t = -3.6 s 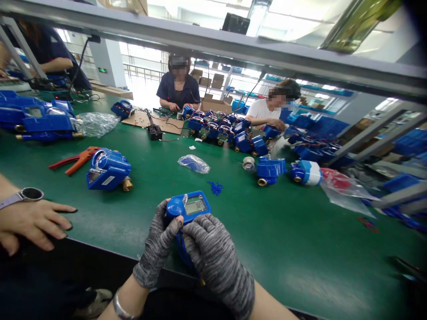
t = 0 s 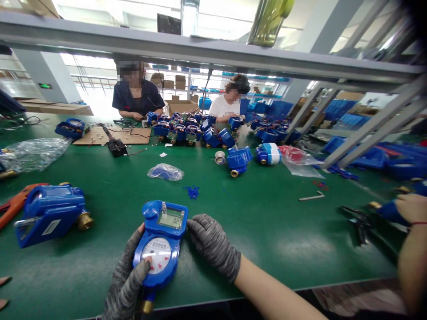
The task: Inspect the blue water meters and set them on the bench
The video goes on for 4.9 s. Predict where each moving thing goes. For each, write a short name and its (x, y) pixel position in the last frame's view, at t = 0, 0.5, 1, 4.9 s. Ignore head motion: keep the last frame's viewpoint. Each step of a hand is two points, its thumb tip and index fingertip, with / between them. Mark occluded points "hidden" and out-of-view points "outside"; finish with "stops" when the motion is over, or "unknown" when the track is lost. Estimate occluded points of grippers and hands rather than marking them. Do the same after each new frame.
blue water meter with LCD and white dial: (161, 242) (160, 242) hidden (100, 204)
right hand: (191, 228)/(186, 225) (184, 222)/(181, 222) (207, 212)/(204, 205) (232, 253)/(222, 228)

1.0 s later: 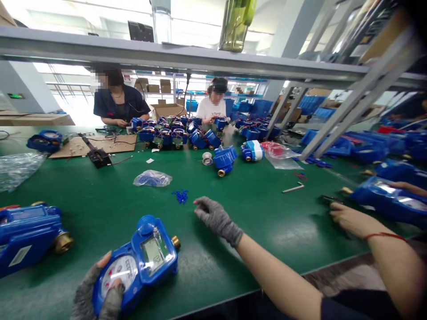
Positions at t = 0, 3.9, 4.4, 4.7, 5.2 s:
right hand: (196, 217)/(192, 209) (216, 256)/(206, 232) outside outside/(174, 274) (171, 229)/(167, 251)

